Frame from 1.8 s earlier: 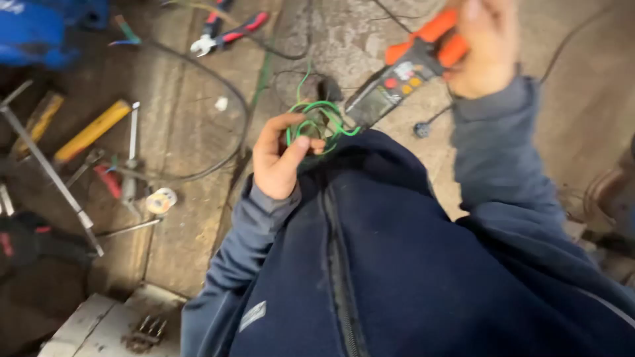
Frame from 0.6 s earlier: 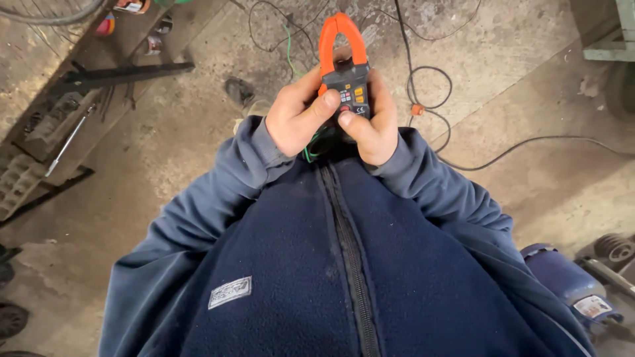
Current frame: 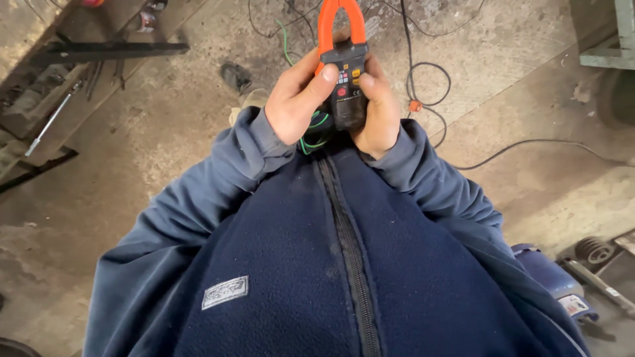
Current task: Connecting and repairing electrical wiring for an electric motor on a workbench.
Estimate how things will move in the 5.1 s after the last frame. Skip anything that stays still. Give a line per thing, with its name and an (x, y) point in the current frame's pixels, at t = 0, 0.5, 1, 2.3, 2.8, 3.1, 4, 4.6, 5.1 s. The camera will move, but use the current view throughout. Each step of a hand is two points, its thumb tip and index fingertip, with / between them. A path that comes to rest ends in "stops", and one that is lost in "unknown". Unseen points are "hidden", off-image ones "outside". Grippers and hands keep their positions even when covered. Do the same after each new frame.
orange and black clamp meter: (344, 69) (376, 60) (396, 52) outside outside (377, 65) stops
green test lead wire: (315, 134) (327, 123) (334, 111) (309, 121) (307, 160) (313, 155) (299, 189) (302, 180) (306, 173)
thin black test lead wire: (319, 137) (313, 90) (313, 89) (294, 125) (308, 151) (317, 168) (293, 177) (277, 183) (250, 145)
left hand: (331, 71)/(344, 39) (309, 35)/(323, 8) (325, 94)/(334, 63) (255, 136)/(255, 123) (296, 183)/(298, 168) (294, 179)/(296, 163) (170, 157)/(184, 124) (222, 138)/(232, 145) (250, 165)/(245, 164)
right hand: (367, 79)/(345, 43) (396, 78)/(369, 45) (413, 63)/(385, 47) outside outside (313, 89)/(307, 80) (256, 146)/(244, 119) (265, 156)/(290, 154) (262, 151)/(288, 151)

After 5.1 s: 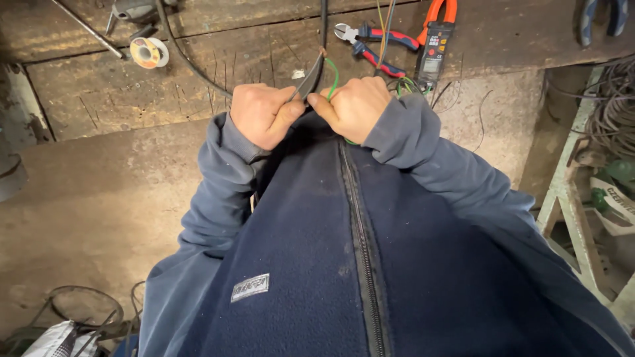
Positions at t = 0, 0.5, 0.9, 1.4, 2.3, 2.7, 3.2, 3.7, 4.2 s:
green test lead wire: (347, 137) (321, 76) (362, 126) (411, 125) (369, 105) (370, 101) (374, 99) (373, 104) (371, 125)
thin black test lead wire: (308, 87) (311, 108) (314, 124) (330, 117) (341, 114) (372, 135) (372, 134) (358, 85) (396, 130)
left hand: (305, 106)/(290, 109) (303, 99)/(312, 88) (291, 66)/(295, 36) (312, 93)/(330, 75) (355, 111)/(343, 113) (365, 103)/(360, 93) (365, 112)/(367, 110) (353, 98)/(355, 92) (341, 94)/(345, 90)
right hand: (312, 101)/(332, 111) (313, 102)/(328, 102) (385, 101)/(359, 54) (399, 118)/(402, 71) (381, 112)/(368, 95) (411, 99)/(396, 97) (382, 102)/(390, 108) (369, 106)/(380, 107) (468, 57)/(475, 70)

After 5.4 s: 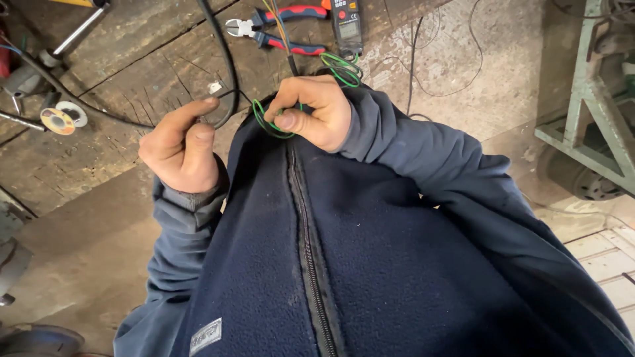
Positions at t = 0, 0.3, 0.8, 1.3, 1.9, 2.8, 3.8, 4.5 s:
green test lead wire: (272, 129) (272, 129) (285, 109) (285, 109) (284, 119) (255, 111) (254, 126) (274, 129)
thin black test lead wire: (248, 102) (249, 102) (270, 131) (268, 131) (226, 99) (234, 91) (240, 105) (233, 97)
left hand: (206, 119)/(207, 103) (211, 117)/(214, 106) (212, 116)/(219, 111) (213, 119)/(218, 107) (256, 124)/(261, 103) (259, 125)/(260, 120) (244, 136)/(227, 95) (263, 130)/(263, 120)
right hand: (278, 120)/(274, 114) (275, 111)/(271, 108) (346, 45)/(356, 33) (344, 37)/(353, 26) (290, 118)/(288, 121) (270, 132)/(278, 131) (280, 130)/(275, 131) (270, 128)/(269, 125)

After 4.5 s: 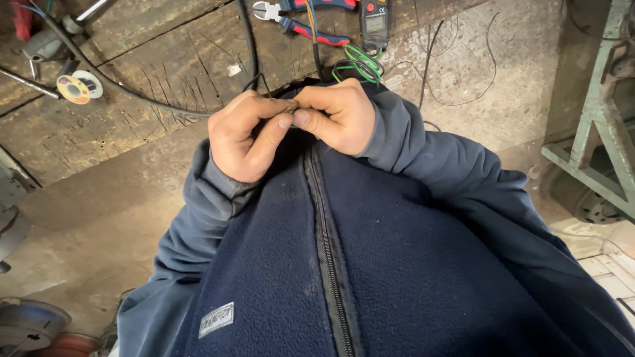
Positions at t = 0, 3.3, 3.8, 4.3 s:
green test lead wire: (296, 117) (252, 57) (246, 64) (246, 65)
thin black test lead wire: (261, 79) (207, 61) (213, 60) (219, 59)
thick black three-core power cable: (206, 114) (201, 114) (205, 97) (213, 92)
left hand: (287, 116)/(288, 106) (66, 9)/(48, 6) unknown
right hand: (294, 115)/(292, 112) outside outside outside

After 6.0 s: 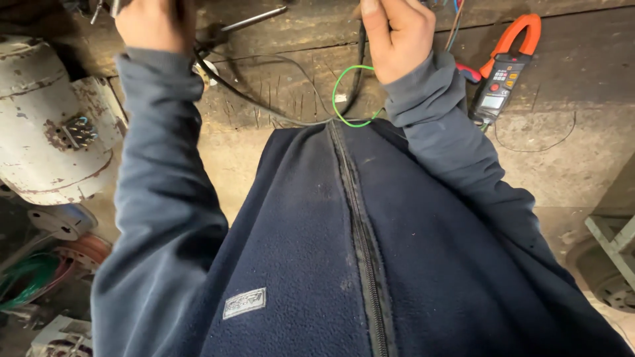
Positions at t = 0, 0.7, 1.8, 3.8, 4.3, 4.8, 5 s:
green test lead wire: (335, 99) (365, 97) (393, 93) (385, 71) (376, 73) (371, 74) (370, 75)
thin black test lead wire: hidden (326, 75) (343, 70) hidden hidden (305, 65) (306, 66)
thick black three-core power cable: (317, 123) (334, 126) (362, 126) (334, 121) (325, 122) stops
right hand: (368, 0)/(367, 11) (405, 19)/(404, 27) (450, 14)/(435, 5) outside outside outside outside

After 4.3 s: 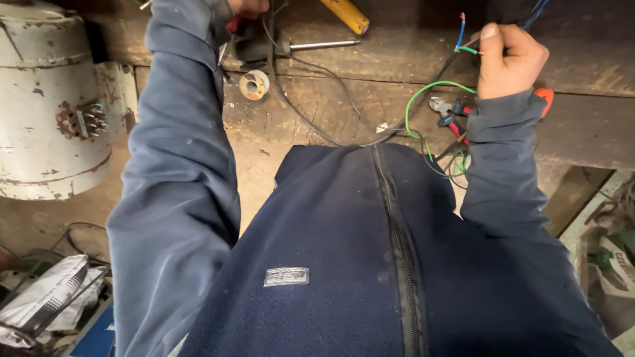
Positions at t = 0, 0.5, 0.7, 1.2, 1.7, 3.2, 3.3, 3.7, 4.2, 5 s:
green test lead wire: (408, 114) (405, 114) (404, 114) (404, 117) (404, 116) hidden (405, 108) (395, 113) stops
thick black three-core power cable: (352, 145) (353, 146) (353, 147) (354, 147) (356, 147) hidden (344, 150) (333, 149) stops

